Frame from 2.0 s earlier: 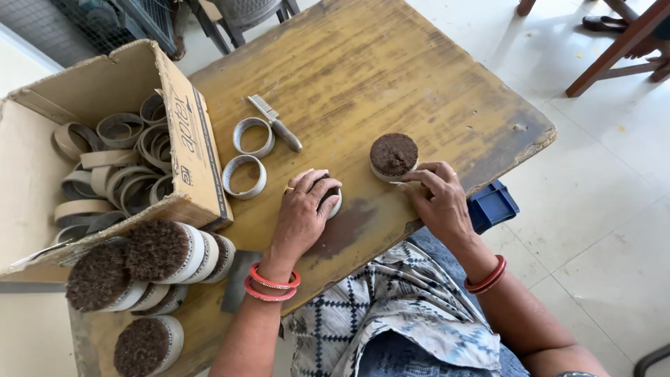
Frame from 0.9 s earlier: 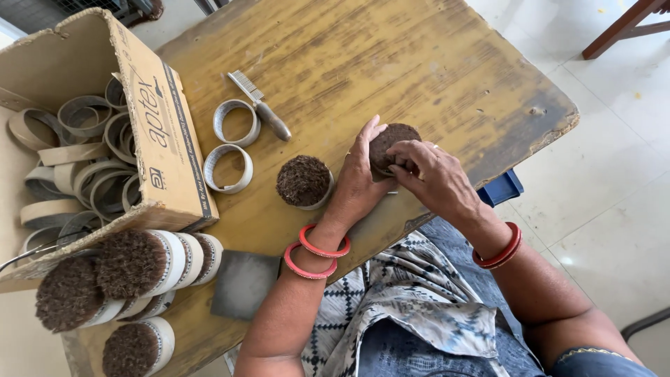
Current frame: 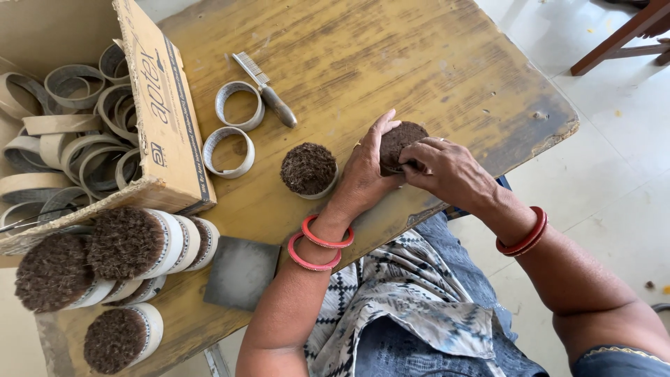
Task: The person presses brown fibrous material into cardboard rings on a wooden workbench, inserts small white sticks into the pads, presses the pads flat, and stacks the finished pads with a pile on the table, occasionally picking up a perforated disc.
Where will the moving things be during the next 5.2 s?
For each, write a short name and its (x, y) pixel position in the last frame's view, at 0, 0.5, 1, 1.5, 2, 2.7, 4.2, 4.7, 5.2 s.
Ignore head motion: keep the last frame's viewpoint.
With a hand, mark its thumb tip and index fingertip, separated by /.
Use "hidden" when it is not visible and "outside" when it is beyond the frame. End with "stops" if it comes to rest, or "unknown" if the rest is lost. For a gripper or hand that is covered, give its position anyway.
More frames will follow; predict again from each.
bunch of white-stemmed bristle tufts: hidden hidden (357, 166) (304, 203) (316, 207) (310, 212) (276, 185) (297, 207) (267, 196)
left hand: (411, 176)/(390, 109) (410, 171)/(426, 127) (383, 169)/(387, 148) (324, 204)/(332, 194) (333, 214)/(329, 191) (334, 214)/(327, 179) (288, 177)/(292, 169) (319, 208)/(308, 162) (289, 182)/(283, 151)
right hand: (406, 177)/(405, 162) (404, 171)/(399, 157) (416, 196)/(411, 185) (391, 199)/(396, 192) (340, 200)/(340, 191) (330, 218)/(327, 203) (341, 201)/(335, 195) (328, 202)/(321, 181) (342, 204)/(343, 194)

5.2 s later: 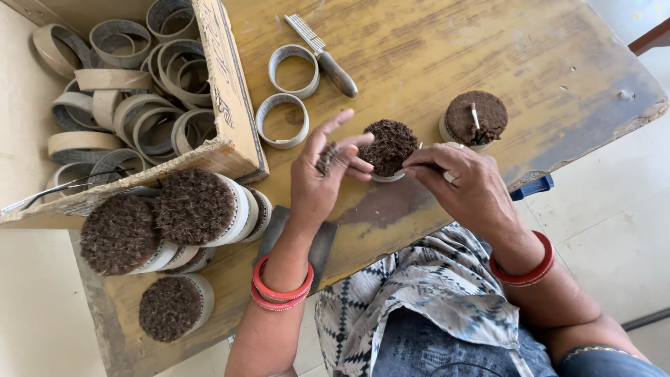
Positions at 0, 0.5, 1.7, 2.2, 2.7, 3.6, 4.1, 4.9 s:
bunch of white-stemmed bristle tufts: (328, 159) (330, 158) (338, 164) (338, 168) (333, 164) (335, 167) (337, 162) (345, 170)
left hand: (353, 146)/(347, 113) (351, 147)/(348, 122) (354, 155)/(357, 135) (355, 157)/(357, 136) (359, 153)/(354, 119) (362, 153)/(371, 144) (358, 155)/(364, 141) (369, 164)/(368, 125)
right hand: (410, 172)/(410, 161) (403, 182)/(399, 169) (406, 180)/(408, 173) (411, 179)/(412, 171) (384, 197)/(382, 136) (400, 168)/(401, 157) (408, 176)/(408, 168) (401, 171)/(396, 147)

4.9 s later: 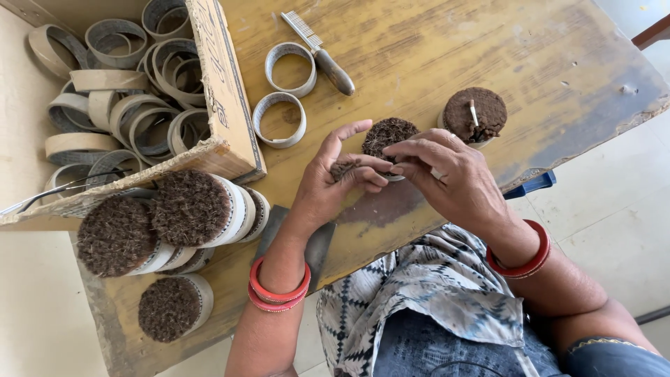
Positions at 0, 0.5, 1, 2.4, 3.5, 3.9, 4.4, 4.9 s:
bunch of white-stemmed bristle tufts: (343, 169) (358, 174) (349, 170) (305, 148) (336, 156) (357, 172) (309, 153) (345, 177)
left hand: (367, 163)/(366, 123) (390, 185)/(379, 123) (372, 163)/(381, 162) (312, 129)/(313, 133) (355, 154)/(364, 140) (380, 177)/(379, 140) (330, 136)/(343, 121) (370, 171)/(382, 165)
right hand: (399, 170)/(394, 145) (382, 180)/(378, 167) (398, 171)/(394, 161) (390, 172)/(405, 106) (440, 145)/(435, 128) (383, 180)/(376, 158) (400, 167)/(399, 155) (390, 176)/(388, 166)

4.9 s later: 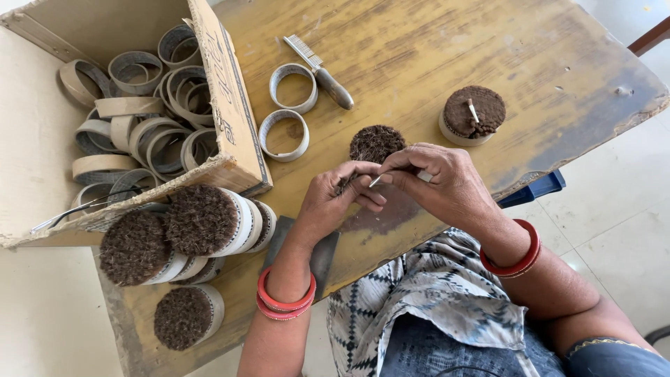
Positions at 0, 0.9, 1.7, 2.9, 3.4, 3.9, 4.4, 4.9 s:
bunch of white-stemmed bristle tufts: (345, 183) (330, 168) (338, 172) (327, 167) (328, 168) (326, 169) (324, 169) (356, 186)
left hand: (368, 177)/(381, 171) (347, 154)/(355, 141) (362, 168)/(365, 135) (342, 153)/(353, 141) (343, 153)/(353, 142) (341, 154)/(351, 142) (339, 151)/(350, 141) (390, 200)/(369, 126)
right hand: (387, 180)/(385, 171) (398, 180)/(395, 170) (384, 165)/(377, 144) (402, 185)/(390, 174) (400, 179)/(391, 166) (406, 174)/(406, 166) (404, 184)/(399, 174) (366, 203)/(355, 177)

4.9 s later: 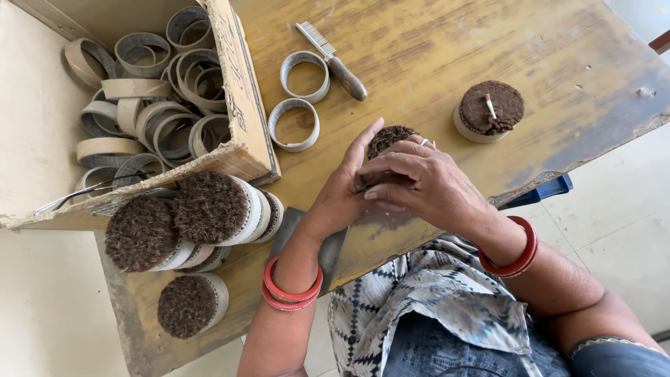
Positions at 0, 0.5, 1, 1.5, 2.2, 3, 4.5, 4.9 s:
bunch of white-stemmed bristle tufts: (363, 181) (363, 170) (362, 165) (355, 165) (357, 167) (347, 149) (339, 167) (349, 175)
left hand: (396, 196)/(379, 121) (379, 169)/(390, 162) (376, 167)/(384, 162) (371, 162)/(381, 167) (371, 162)/(382, 165) (353, 149)/(363, 154) (360, 162)/(370, 153) (373, 170)/(377, 144)
right hand: (372, 198)/(362, 172) (392, 165)/(392, 153) (389, 165)/(380, 150) (386, 168)/(379, 150) (391, 164)/(389, 154) (428, 183)/(410, 174) (403, 166)/(402, 158) (386, 176)/(373, 162)

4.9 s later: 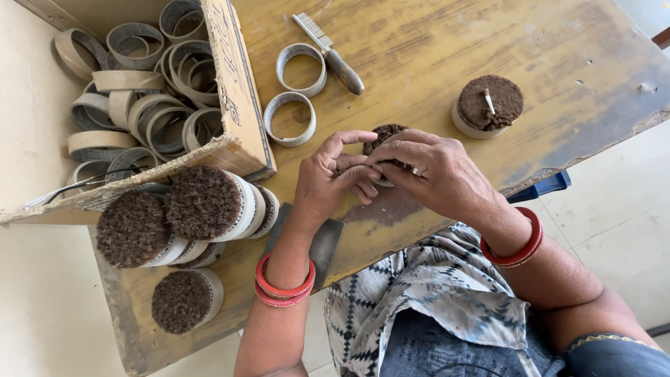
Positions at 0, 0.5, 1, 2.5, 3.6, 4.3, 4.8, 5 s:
cardboard ring packed with brown bristles: (389, 149) (389, 149) (389, 149) (391, 151) (387, 161) (403, 134) stops
bunch of white-stemmed bristle tufts: (346, 168) (360, 179) hidden hidden hidden hidden hidden hidden
left hand: (370, 163)/(373, 137) (387, 181)/(381, 170) (378, 176)/(368, 122) (404, 187)/(409, 131) (413, 199)/(354, 103) (306, 144)/(307, 136) (302, 127)/(303, 117) (308, 126)/(309, 115)
right hand: (382, 169)/(370, 155) (434, 178)/(423, 171) (419, 174)/(411, 164) (419, 176)/(411, 168) (391, 238)/(384, 143) (361, 187)/(349, 167) (334, 173)/(332, 167) (337, 186)/(341, 178)

